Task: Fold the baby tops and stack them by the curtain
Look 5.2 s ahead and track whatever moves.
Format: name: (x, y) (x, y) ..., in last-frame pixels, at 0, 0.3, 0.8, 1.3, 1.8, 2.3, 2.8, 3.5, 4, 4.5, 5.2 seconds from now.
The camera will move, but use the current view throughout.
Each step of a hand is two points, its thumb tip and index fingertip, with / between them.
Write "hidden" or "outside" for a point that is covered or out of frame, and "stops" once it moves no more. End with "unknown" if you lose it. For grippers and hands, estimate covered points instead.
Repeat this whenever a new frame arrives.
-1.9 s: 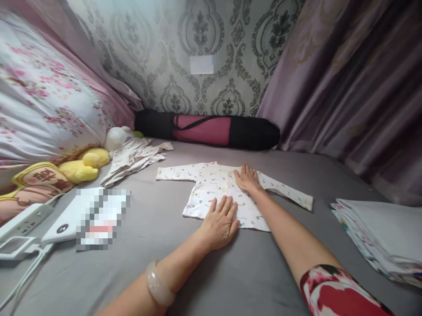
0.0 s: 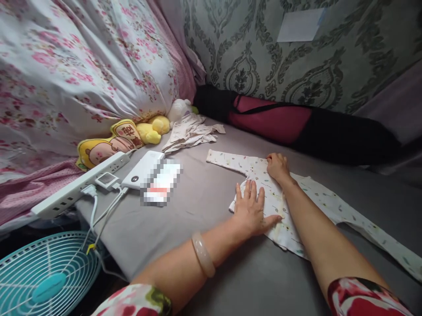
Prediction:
white printed long-sleeved baby top: (282, 198) (282, 198) (282, 198) (277, 200) (275, 198) (301, 210) (307, 213) (292, 207) (287, 206) stops
left hand: (285, 219)/(262, 188) (282, 216)/(262, 188) (282, 221)/(277, 201) (287, 209)/(275, 206) (335, 209)/(339, 201) (351, 230)/(340, 199) (356, 229)/(344, 195) (302, 170)/(304, 178) (292, 184)/(291, 168) (286, 184)/(289, 176) (288, 201)/(286, 184)
right hand: (269, 159)/(267, 159) (273, 164)/(272, 156) (342, 203)/(330, 194) (411, 266)/(409, 264) outside/(414, 234) outside outside (378, 195)/(352, 186) (341, 203)/(332, 192) (324, 206)/(323, 193) (328, 196)/(318, 185)

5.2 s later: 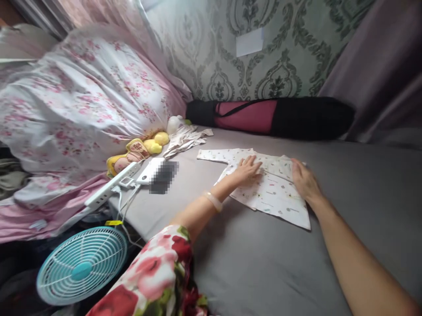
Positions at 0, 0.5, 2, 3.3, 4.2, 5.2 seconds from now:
left hand: (261, 176)/(261, 164) (178, 184)/(173, 177) (247, 177)/(250, 171) (244, 178)/(244, 170) stops
right hand: (293, 166)/(289, 160) (297, 166)/(298, 161) (285, 174)/(286, 166) (249, 157)/(257, 151) (282, 160)/(294, 156) (257, 161)/(255, 159)

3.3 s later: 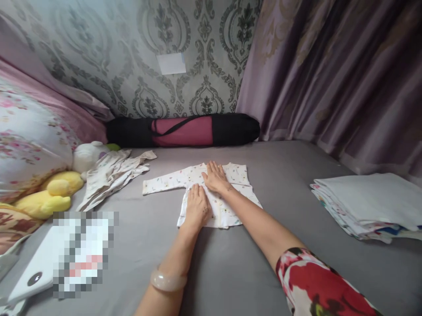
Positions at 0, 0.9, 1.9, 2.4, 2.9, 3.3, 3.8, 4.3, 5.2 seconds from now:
left hand: (205, 196)/(202, 187) (207, 196)/(199, 188) (207, 196)/(200, 188) (207, 196)/(199, 188) (207, 196)/(201, 188) (207, 196)/(200, 188) (206, 196)/(202, 189) (184, 185)/(187, 183) (150, 179)/(148, 177)
right hand: (203, 173)/(208, 165) (230, 167)/(236, 161) (211, 174)/(209, 172) (208, 177)/(205, 175) (235, 170)/(230, 168) (232, 171)/(240, 165) (212, 175)/(214, 165) unknown

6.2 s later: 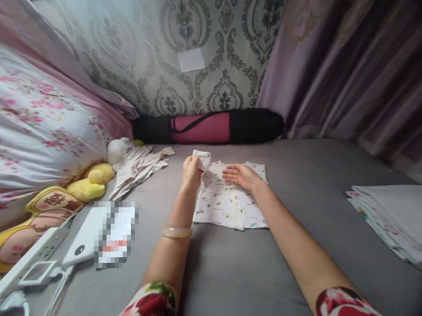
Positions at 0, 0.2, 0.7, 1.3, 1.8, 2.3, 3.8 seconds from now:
left hand: (202, 151)/(201, 156) (207, 151)/(212, 155) (211, 177)/(214, 168) (211, 175)/(214, 167) (222, 178)/(218, 170) (222, 177)/(219, 171) (228, 175)/(224, 164)
right hand: (234, 164)/(226, 166) (248, 160)/(234, 165) (242, 171)/(241, 158) (250, 176)/(245, 162) (226, 178)/(227, 170) (229, 177)/(231, 169) (245, 178)/(244, 168)

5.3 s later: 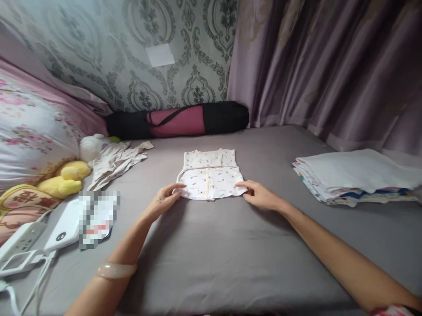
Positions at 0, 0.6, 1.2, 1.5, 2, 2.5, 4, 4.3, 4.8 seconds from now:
white printed long-sleeved baby top: (210, 174) (210, 175) (215, 195) (214, 188) (215, 179) stops
left hand: (182, 193)/(184, 186) (181, 196)/(195, 192) (178, 219)/(192, 216) (182, 195)/(187, 196) (186, 171)/(182, 169) (184, 175)/(182, 172) (209, 180)/(209, 172) (213, 179)/(213, 169) (215, 180)/(211, 171)
right hand: (245, 192)/(235, 185) (243, 188)/(229, 188) (265, 210)/(244, 211) (249, 187)/(242, 189) (242, 168)/(242, 164) (241, 172)/(243, 166) (212, 180)/(209, 170) (217, 179)/(213, 168) (220, 178)/(217, 168)

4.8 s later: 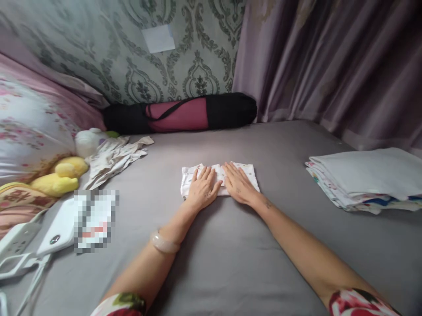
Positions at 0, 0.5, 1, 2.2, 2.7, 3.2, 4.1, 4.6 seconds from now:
left hand: (220, 181)/(216, 170) (211, 180)/(201, 170) (203, 176)/(192, 169) (209, 180)/(205, 170) (205, 178)/(200, 168) (187, 163)/(192, 159) (161, 163)/(177, 159) (162, 163)/(175, 160)
right hand: (226, 178)/(222, 167) (228, 178)/(227, 167) (238, 173)/(242, 163) (224, 176)/(227, 166) (233, 176)/(231, 165) (210, 180)/(207, 168) (194, 185)/(191, 174) (180, 184)/(180, 172)

